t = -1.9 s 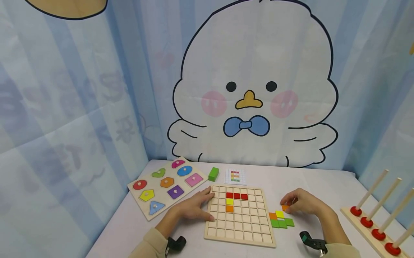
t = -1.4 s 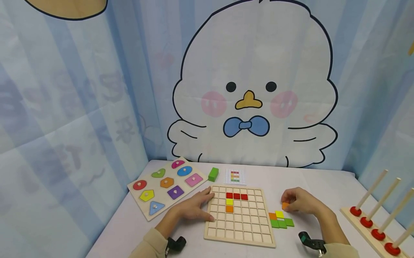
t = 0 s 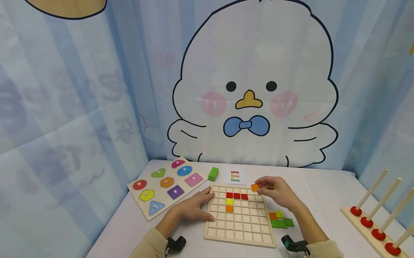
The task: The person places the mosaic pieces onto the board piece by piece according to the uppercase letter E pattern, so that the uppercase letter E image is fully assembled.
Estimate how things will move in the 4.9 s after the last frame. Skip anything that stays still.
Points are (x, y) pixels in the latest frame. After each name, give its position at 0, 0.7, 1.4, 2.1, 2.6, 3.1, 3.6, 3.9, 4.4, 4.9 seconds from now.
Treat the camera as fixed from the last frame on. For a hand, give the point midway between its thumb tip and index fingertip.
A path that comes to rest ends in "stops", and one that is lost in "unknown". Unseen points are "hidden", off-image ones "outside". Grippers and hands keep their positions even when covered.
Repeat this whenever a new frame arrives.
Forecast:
orange square mosaic tile: (254, 187) (244, 195) (238, 208) stops
right hand: (256, 187) (245, 195) (240, 206) (239, 210) (249, 194) (262, 192) (269, 203) (272, 211) (273, 214) (271, 209)

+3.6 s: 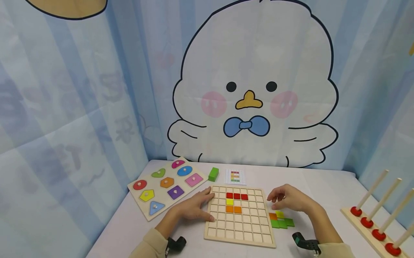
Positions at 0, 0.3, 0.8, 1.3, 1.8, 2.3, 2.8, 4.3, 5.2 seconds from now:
orange square mosaic tile: (273, 216) (273, 216) (273, 216) (271, 211) (271, 209) (265, 199) (256, 197) (246, 210) (246, 210)
right hand: (270, 204) (272, 211) (273, 214) (271, 209) (270, 206) (263, 194) (255, 195) (246, 209) (246, 210)

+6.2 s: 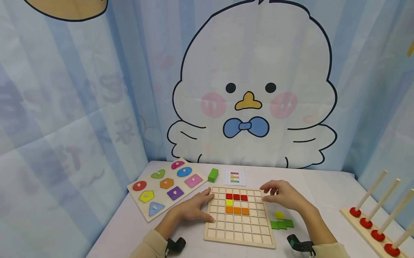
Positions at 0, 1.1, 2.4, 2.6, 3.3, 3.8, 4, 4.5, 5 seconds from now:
yellow square mosaic tile: (279, 215) (279, 214) (273, 208) (271, 207) (259, 197) (248, 197) (244, 199) (237, 203) (232, 211)
right hand: (261, 194) (278, 212) (270, 205) (269, 204) (259, 194) (248, 196) (246, 198) (238, 204) (233, 211)

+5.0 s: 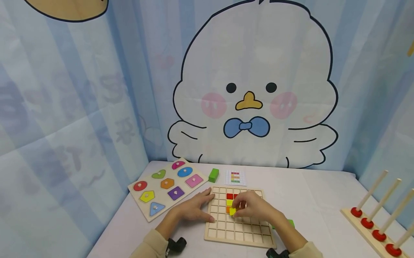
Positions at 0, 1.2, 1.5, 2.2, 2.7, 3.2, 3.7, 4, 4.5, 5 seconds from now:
green square mosaic tile: (291, 223) (291, 223) (291, 223) (291, 223) (291, 223) (289, 223) (289, 221) (286, 215) (283, 206) (268, 198)
right hand: (234, 211) (234, 207) (253, 196) (277, 202) (285, 214) (288, 221) (288, 220) (286, 213) (280, 201) (267, 195)

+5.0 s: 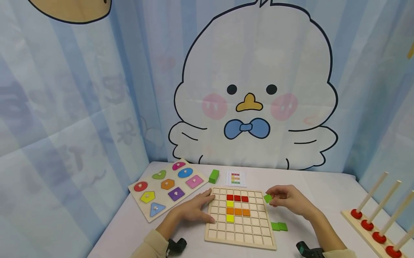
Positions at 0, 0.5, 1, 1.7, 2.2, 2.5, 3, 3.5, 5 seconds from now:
green square mosaic tile: (268, 199) (255, 196) (246, 196) (238, 207) (233, 218) (231, 222) (230, 226) stops
right hand: (268, 196) (256, 195) (246, 195) (238, 206) (234, 217) (233, 222) (232, 225) (232, 221) (279, 221)

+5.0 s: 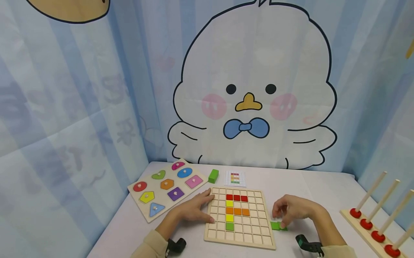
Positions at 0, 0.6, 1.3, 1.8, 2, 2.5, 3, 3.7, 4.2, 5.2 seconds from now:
green square mosaic tile: (283, 226) (280, 224) (278, 216) (273, 204) (269, 200) (258, 196) (251, 197) (241, 211) (239, 221) (238, 227)
right hand: (278, 221) (280, 222) (278, 215) (271, 201) (268, 198) (260, 195) (252, 197) (243, 211) (240, 220) (240, 227)

